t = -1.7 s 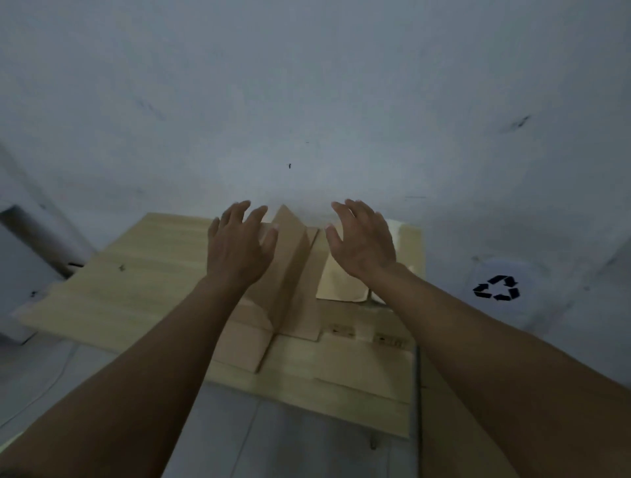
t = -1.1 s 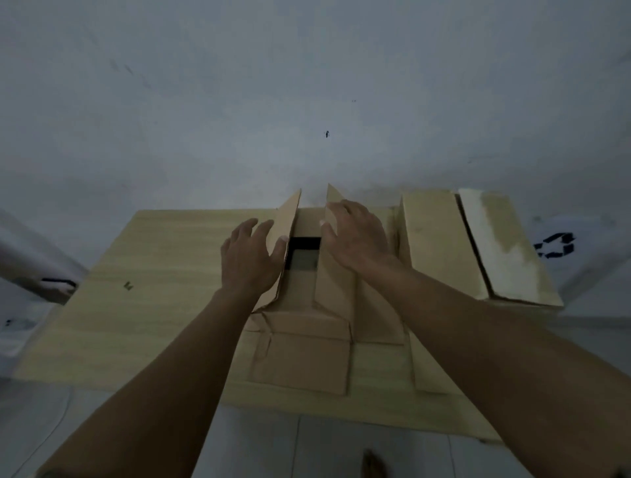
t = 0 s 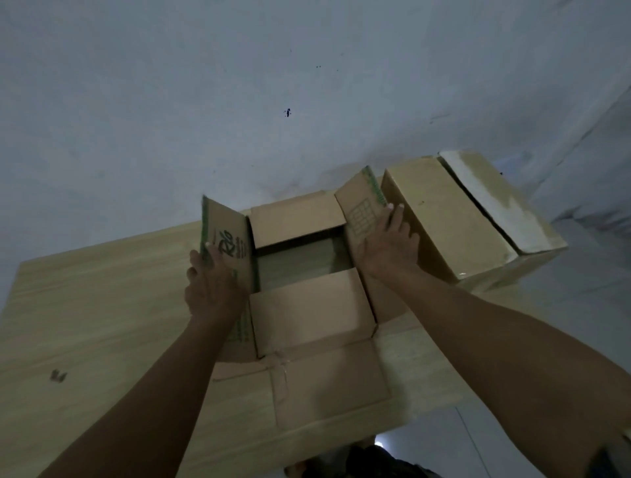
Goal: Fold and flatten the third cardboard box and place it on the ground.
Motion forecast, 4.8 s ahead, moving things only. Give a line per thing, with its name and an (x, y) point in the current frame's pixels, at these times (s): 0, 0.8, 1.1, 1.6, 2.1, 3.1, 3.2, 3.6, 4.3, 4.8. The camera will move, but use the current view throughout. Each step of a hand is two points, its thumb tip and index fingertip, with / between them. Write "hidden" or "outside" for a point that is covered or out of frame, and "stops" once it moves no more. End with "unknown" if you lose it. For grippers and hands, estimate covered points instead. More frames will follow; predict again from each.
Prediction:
brown cardboard box with green print: (304, 286) (302, 289) (296, 286) (301, 285) (304, 295) (301, 297) (306, 290) (312, 293) (280, 304) (262, 326)
left hand: (243, 284)/(209, 250) (247, 280)/(244, 292) (267, 256)/(258, 234) (285, 237)/(291, 204) (284, 223)/(278, 197) (278, 220)/(271, 203) (265, 226)/(252, 207) (236, 254)/(211, 264) (237, 258)/(252, 251) (262, 304)/(271, 284)
right hand: (359, 241)/(393, 205) (345, 256)/(351, 257) (319, 252)/(329, 250) (293, 269)/(318, 282) (275, 347)/(313, 339) (315, 299)/(327, 308) (337, 281)/(346, 277) (377, 263)/(396, 255) (343, 232)/(336, 227) (263, 260)/(265, 253)

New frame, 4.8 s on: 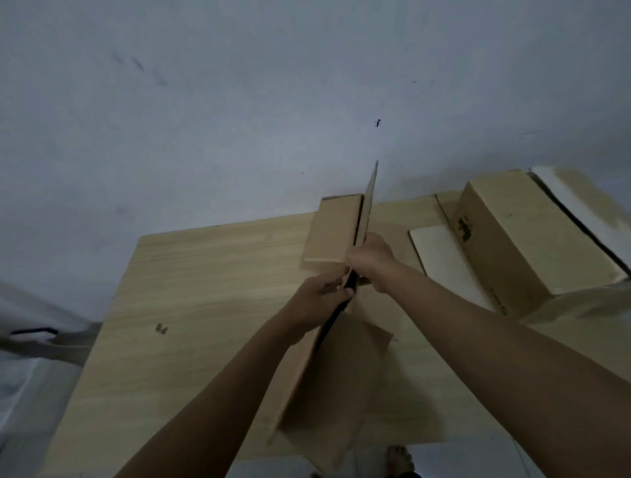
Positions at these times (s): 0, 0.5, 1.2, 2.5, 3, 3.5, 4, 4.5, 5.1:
brown cardboard box with green print: (333, 315) (339, 277) (350, 312) (375, 353) (376, 348) (510, 316) outside outside outside
left hand: (349, 287)/(357, 272) (272, 247)/(272, 268) (271, 240)/(276, 251) (318, 284)/(303, 297) (318, 270)/(307, 274) (432, 182)/(410, 184) outside outside outside
right hand: (349, 250)/(349, 246) (387, 219)/(382, 203) (408, 257)/(406, 247) (410, 278)/(413, 290) (428, 273)/(436, 283) outside outside outside outside

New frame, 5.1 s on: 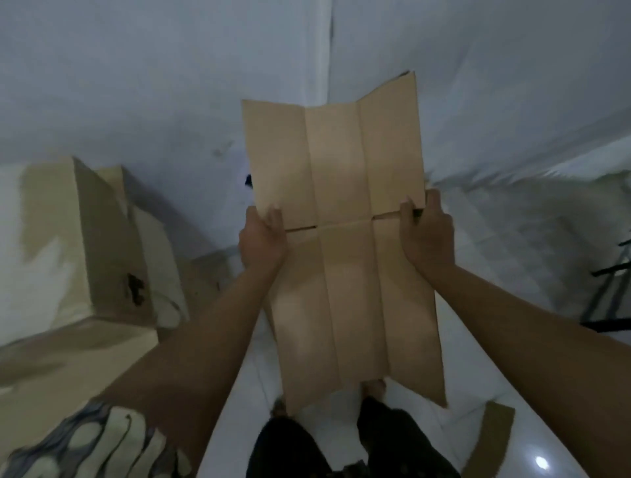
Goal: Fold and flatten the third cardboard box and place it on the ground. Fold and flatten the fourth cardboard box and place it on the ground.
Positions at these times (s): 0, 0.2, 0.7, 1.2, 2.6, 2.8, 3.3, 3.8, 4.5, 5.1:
brown cardboard box with green print: (347, 241) (333, 254) (313, 294) (302, 295) (304, 310) stops
cardboard box with torn white patches: (74, 276) (74, 276) (74, 276) (74, 276) (74, 276) (74, 276) (74, 276) (85, 286) (94, 282) (113, 270)
left hand: (273, 205)/(268, 218) (270, 235)/(265, 245) (268, 273)/(266, 284) (265, 280)/(261, 285) (247, 211)/(229, 201) (180, 143)/(152, 125) outside outside outside outside
right hand: (409, 197)/(418, 201) (374, 217)/(383, 222) (332, 256)/(336, 259) (316, 260)/(320, 261) (288, 196)/(289, 180) (242, 129)/(243, 106) outside outside outside (58, 221)/(124, 197)

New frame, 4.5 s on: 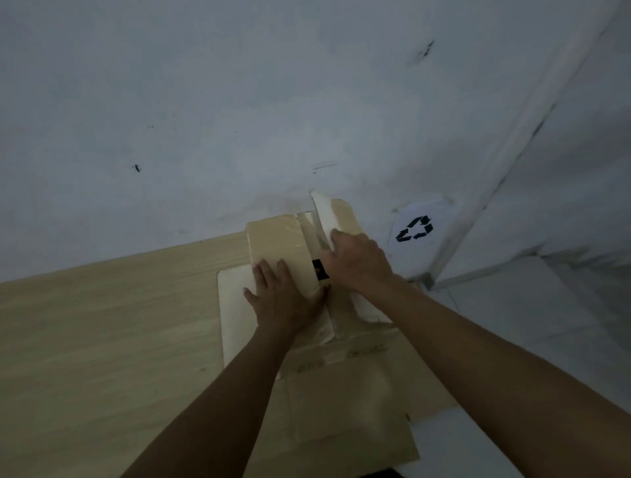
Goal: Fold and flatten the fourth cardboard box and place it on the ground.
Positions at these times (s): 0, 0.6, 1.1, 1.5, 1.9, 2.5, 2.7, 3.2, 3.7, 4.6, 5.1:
cardboard box with torn white patches: (315, 306) (326, 298) (316, 300) (315, 297) (313, 293) (313, 298) (314, 299) (321, 302) (321, 300) (296, 313) (258, 294)
left hand: (328, 283)/(278, 259) (262, 253)/(248, 227) (256, 271)/(214, 290) (263, 269)/(247, 252) (285, 266)/(287, 231) (268, 196)/(272, 174) (278, 206)/(269, 162) (290, 220)/(277, 225) (380, 245)/(359, 239) (331, 222)/(333, 220) (173, 239)/(179, 238)
right hand: (328, 250)/(338, 248) (361, 253)/(394, 241) (366, 258)/(369, 266) (348, 256)/(353, 241) (317, 252)/(338, 273) (297, 362)/(332, 334) (284, 353)/(321, 350) (311, 327)/(332, 347) (409, 284)/(432, 270) (379, 296)/(372, 315) (339, 270)/(341, 301)

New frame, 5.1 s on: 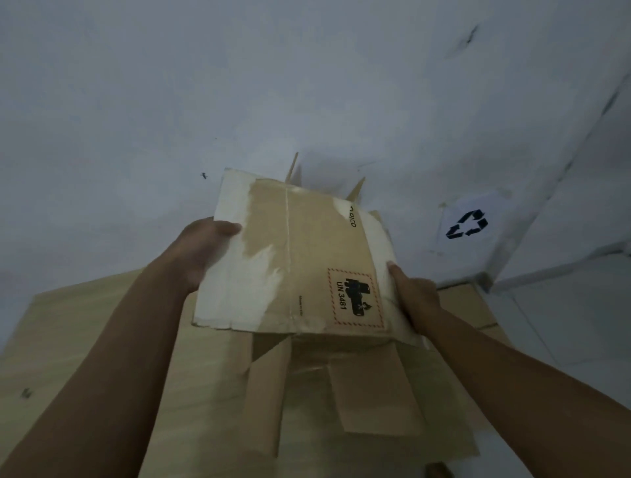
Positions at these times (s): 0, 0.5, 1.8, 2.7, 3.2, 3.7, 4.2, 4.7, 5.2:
cardboard box with torn white patches: (311, 286) (223, 329) (258, 366) (269, 365) (261, 369) (229, 357) (216, 396) (227, 334) (74, 181)
left hand: (242, 229)/(245, 229) (125, 300)/(135, 295) (222, 403)/(204, 383) (221, 333)/(191, 355) (208, 338)/(180, 345) (166, 326)/(138, 328) (165, 330)/(144, 324) (140, 284)/(103, 275) unknown
right hand: (388, 260)/(391, 292) (308, 261)/(338, 258) (331, 401)/(359, 375) (313, 316)/(347, 307) (314, 307)/(351, 309) (290, 309)/(308, 316) (272, 339)/(278, 343) (339, 298)/(333, 300) (343, 142)/(323, 161)

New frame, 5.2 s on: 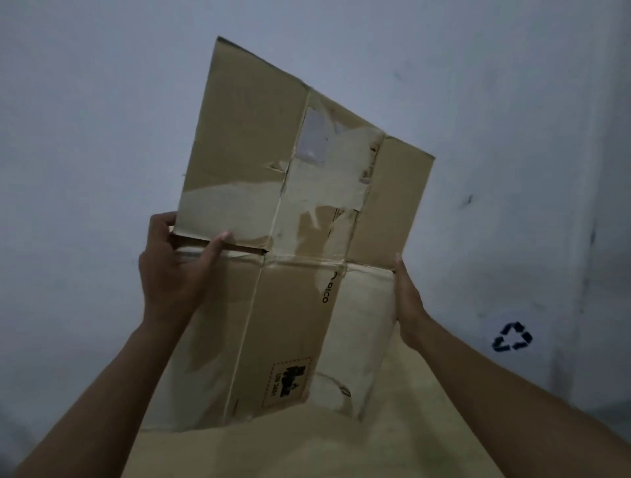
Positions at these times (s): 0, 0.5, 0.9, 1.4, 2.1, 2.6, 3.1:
cardboard box with torn white patches: (296, 261) (301, 232) (336, 235) (485, 276) outside outside outside
left hand: (230, 235)/(193, 217) (226, 201)/(180, 186) (265, 200)/(227, 199) (404, 243)/(381, 248) (538, 356)/(521, 357) (548, 453)/(528, 455) outside
right hand: (396, 251)/(382, 264) (400, 215)/(365, 240) (426, 211)/(421, 225) (563, 217)/(568, 236) outside outside (601, 472)/outside

